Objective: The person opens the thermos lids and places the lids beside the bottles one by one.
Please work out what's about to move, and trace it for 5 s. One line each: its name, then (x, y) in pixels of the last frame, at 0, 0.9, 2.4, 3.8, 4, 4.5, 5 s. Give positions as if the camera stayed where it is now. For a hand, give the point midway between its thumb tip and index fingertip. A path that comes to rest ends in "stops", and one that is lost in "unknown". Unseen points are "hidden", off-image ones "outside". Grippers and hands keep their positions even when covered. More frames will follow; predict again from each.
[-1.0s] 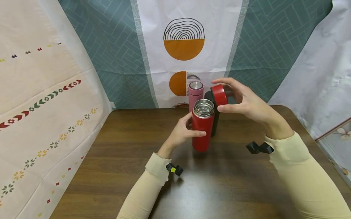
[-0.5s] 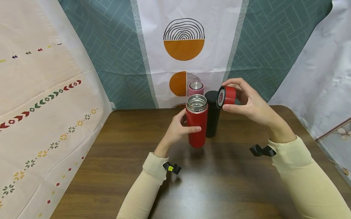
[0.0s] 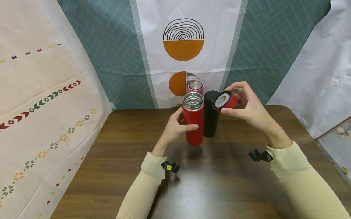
red thermos body: (194, 120) (189, 116) (154, 110) (138, 111) stops
red thermos lid: (226, 102) (217, 109) (183, 115) (166, 116) (165, 117) (160, 121) (160, 122)
left hand: (194, 115) (188, 110) (152, 103) (134, 105) stops
right hand: (224, 100) (219, 107) (178, 114) (161, 115) (161, 116) (158, 121) (157, 121)

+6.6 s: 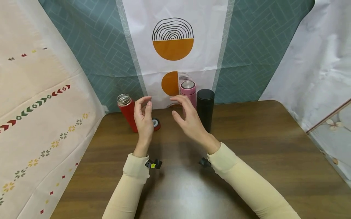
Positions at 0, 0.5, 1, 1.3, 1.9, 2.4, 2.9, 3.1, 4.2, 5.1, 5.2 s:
left hand: (148, 100) (162, 101) (169, 100) (172, 101) (178, 100) (185, 98) (192, 95) (194, 94) (198, 94) (197, 93) (196, 92)
right hand: (170, 106) (189, 103) (205, 101) (212, 100) (219, 102) (215, 107) (211, 111) (210, 112) (204, 116) (200, 116) (198, 116)

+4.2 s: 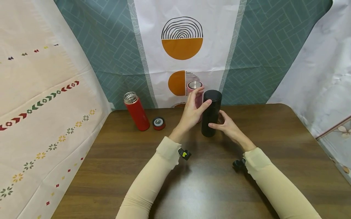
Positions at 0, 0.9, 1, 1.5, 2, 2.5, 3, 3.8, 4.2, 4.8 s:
black thermos body: (210, 118) (209, 118) (207, 118) (199, 120) (194, 123) (198, 128) stops
black thermos lid: (213, 98) (212, 97) (210, 96) (200, 97) (192, 101) (196, 103) stops
left hand: (206, 94) (205, 94) (203, 93) (193, 95) (192, 98) (196, 100) stops
right hand: (210, 117) (206, 117) (205, 117) (197, 119) (192, 123) (194, 127) (195, 129) (194, 127) stops

